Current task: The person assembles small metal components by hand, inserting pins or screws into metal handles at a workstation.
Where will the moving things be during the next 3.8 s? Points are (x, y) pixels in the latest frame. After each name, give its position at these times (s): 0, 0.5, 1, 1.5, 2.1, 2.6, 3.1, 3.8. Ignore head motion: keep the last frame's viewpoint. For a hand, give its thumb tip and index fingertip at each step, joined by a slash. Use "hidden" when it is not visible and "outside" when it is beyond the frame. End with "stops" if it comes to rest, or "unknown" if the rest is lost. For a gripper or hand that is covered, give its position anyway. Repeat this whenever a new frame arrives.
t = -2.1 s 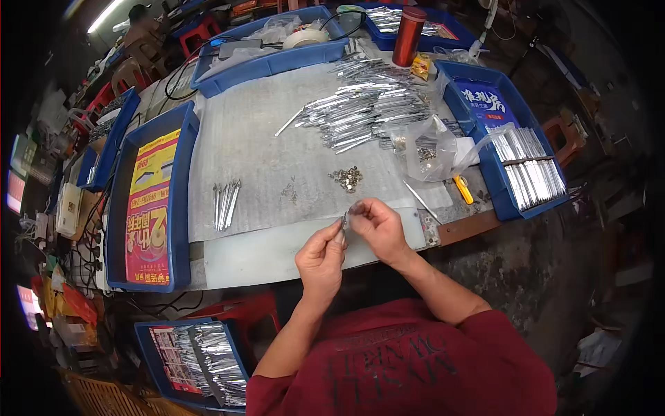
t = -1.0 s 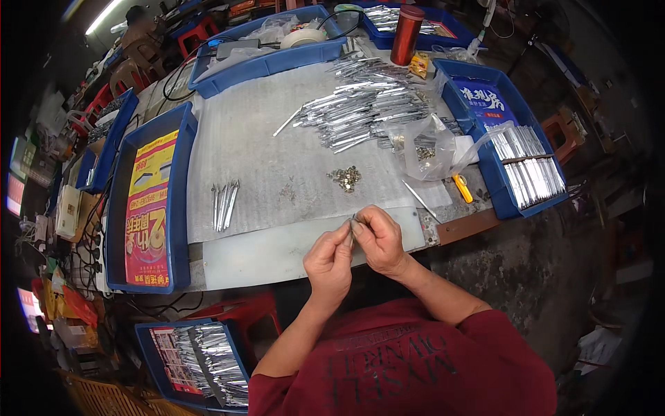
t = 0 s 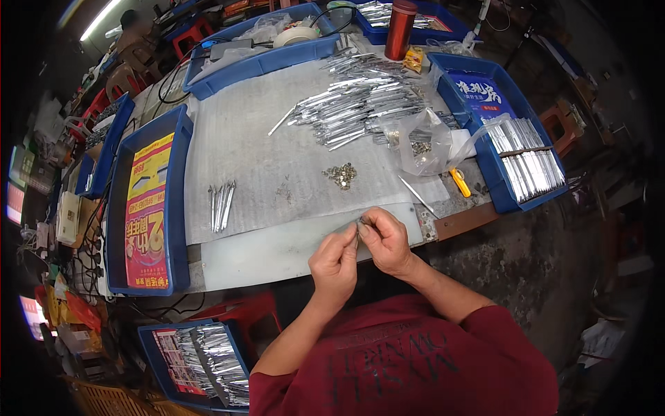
slim silver metal handle: (357, 232) (325, 242) (337, 236) (349, 231) (249, 201) (217, 200) hidden hidden
slim silver metal handle: (282, 122) (282, 122) (282, 122) (282, 122) (282, 122) (282, 122) (279, 122) (295, 163)
left hand: (354, 237)/(354, 226) (315, 256)/(324, 241) (358, 235)/(371, 219) (338, 255)/(350, 236) (248, 210)/(249, 203) (212, 192)/(210, 187) (262, 139)/(259, 135) (278, 187)/(274, 188)
right hand: (360, 226)/(363, 223) (382, 222)/(385, 220) (382, 219)/(385, 217) (385, 220)/(388, 219) (389, 218)/(392, 219) (387, 217)/(390, 218) (384, 223)/(387, 223) (381, 224)/(384, 221)

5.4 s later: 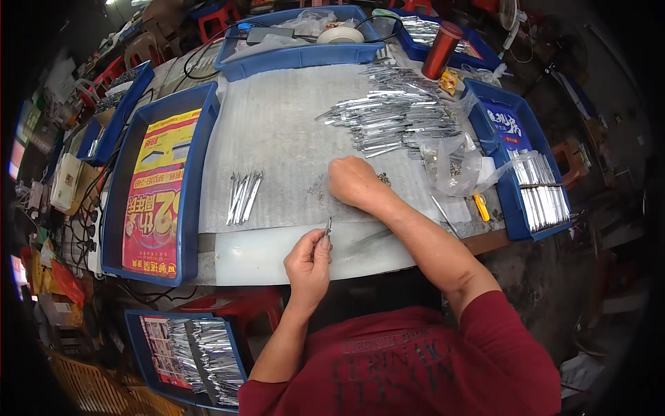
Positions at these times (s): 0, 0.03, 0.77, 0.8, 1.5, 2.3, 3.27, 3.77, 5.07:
slim silver metal handle: (327, 232) (327, 232) (332, 233) (334, 233) (354, 239) (353, 239) (357, 239) (358, 239) (348, 237)
left hand: (326, 239)/(326, 231) (326, 238)/(326, 231) (330, 236)/(329, 228) (332, 236)/(331, 229) (347, 242)/(353, 237) (348, 242)/(354, 238) (351, 243)/(358, 240) (351, 241)/(359, 240) (344, 241)/(351, 241)
right hand: (339, 179)/(341, 181) (339, 179)/(340, 180) (357, 227)/(357, 227) (357, 228)/(357, 227) (361, 234)/(361, 232) (357, 235)/(355, 232) (361, 232)/(356, 234) (361, 228)/(359, 230) (392, 194)/(394, 196)

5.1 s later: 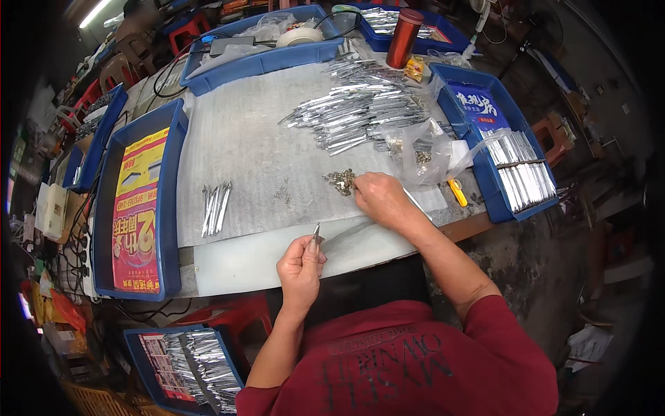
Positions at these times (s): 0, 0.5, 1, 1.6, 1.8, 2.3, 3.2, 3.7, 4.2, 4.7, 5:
slim silver metal handle: (315, 237) (315, 236) (316, 233) (321, 233) (321, 231) (336, 221) (342, 224) stops
left hand: (315, 241)/(322, 240) (314, 241)/(321, 239) (317, 240)/(319, 232) (322, 241)/(322, 227) (319, 240)/(320, 226) (333, 233)/(335, 217) unknown
right hand: (361, 189)/(364, 190) (362, 191)/(364, 192) (362, 188)/(362, 187) (362, 187)/(364, 186) (362, 187)/(363, 185) (350, 215)/(349, 215) (353, 215)/(345, 222) (349, 215)/(343, 220) (353, 209)/(350, 222) (355, 207)/(353, 210) (353, 209)/(351, 209)

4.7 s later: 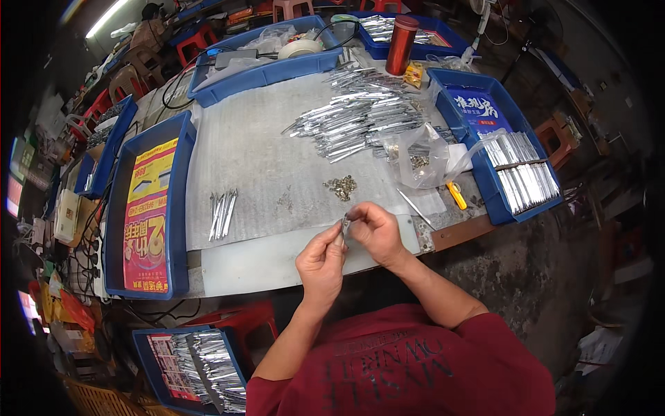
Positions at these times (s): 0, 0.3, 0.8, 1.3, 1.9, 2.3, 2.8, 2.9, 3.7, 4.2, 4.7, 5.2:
slim silver metal handle: (344, 230) (344, 230) (346, 232) (347, 232) (350, 234) (353, 234) (358, 236) (359, 238) (342, 242) stops
left hand: (342, 239)/(342, 223) (341, 240)/(342, 224) (343, 241)/(343, 226) (344, 240)/(344, 226) (348, 242)/(349, 229) (350, 240)/(352, 227) (355, 241)/(357, 227) (356, 242)/(357, 229) (334, 250)/(338, 239) (330, 261)/(341, 248) (330, 257)/(340, 244) (324, 264)/(337, 246)
right hand: (353, 212)/(351, 215) (351, 214)/(350, 214) (355, 213)/(356, 210) (349, 226)/(354, 223) (354, 223)/(356, 224) unknown

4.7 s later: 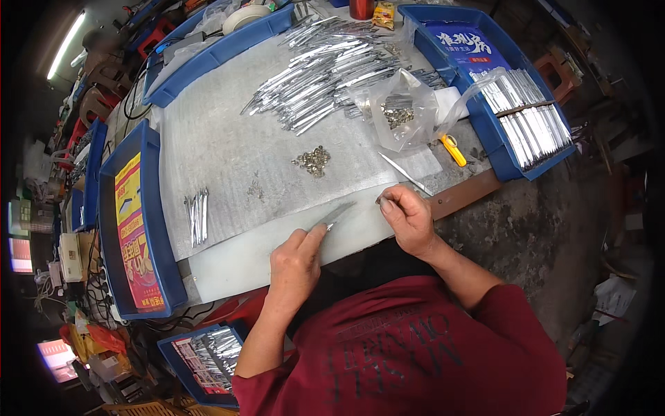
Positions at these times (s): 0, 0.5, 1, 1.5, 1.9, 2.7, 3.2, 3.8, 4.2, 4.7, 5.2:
slim silver metal handle: (327, 228) (325, 227) (325, 225) (320, 232) (348, 211) (352, 213) (334, 223) (341, 220) (344, 226) (345, 225) (189, 215)
small dark metal tool: (379, 200) (378, 200) (377, 201) (378, 201) (377, 201) (375, 201) (375, 199) (365, 204) (348, 215) (353, 214) (366, 201)
left hand: (315, 242)/(323, 227) (310, 249)/(320, 229) (311, 250)/(321, 225) (310, 252)/(320, 233) (333, 234)/(343, 218) (336, 234)/(348, 217) (325, 246)/(332, 229) (338, 230)/(339, 219) (344, 236)/(343, 224) (338, 237)/(338, 224) (188, 214)/(184, 208)
right hand: (385, 201)/(384, 199) (384, 201)/(384, 200) (382, 204)/(383, 200) (382, 204)/(383, 200) (381, 202)/(381, 199) (379, 203)/(381, 200) (379, 203)/(381, 200) (367, 209)/(369, 202) (350, 224)/(353, 216) (354, 219)/(353, 217) (371, 201)/(370, 200)

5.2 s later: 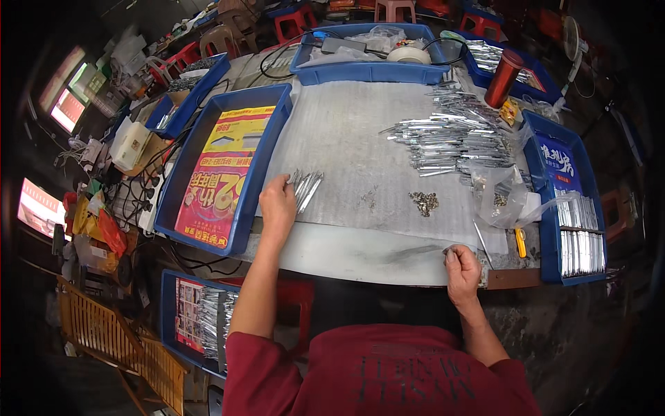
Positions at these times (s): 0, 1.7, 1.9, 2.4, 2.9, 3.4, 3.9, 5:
small dark metal tool: (447, 251) (437, 263) (436, 264) (436, 265) (435, 266) (435, 265) (436, 264) (429, 255)
bunch of silver metal handles: (414, 131) (414, 131) (414, 131) (420, 139) (419, 139) (404, 137) (391, 132) (393, 142)
left hand: (290, 183)/(288, 175) (434, 145)/(426, 121) (433, 146)/(427, 119) (429, 142)/(427, 125) (428, 142)/(427, 126) (422, 137)/(423, 126) (411, 131)/(417, 122) (380, 148)/(385, 138)
right hand: (451, 252)/(449, 252) (439, 265)/(442, 264) (438, 266)/(441, 265) (438, 267)/(441, 265) (438, 269)/(441, 266) (438, 267)/(441, 265) (438, 267)/(441, 264) (429, 261)/(433, 258)

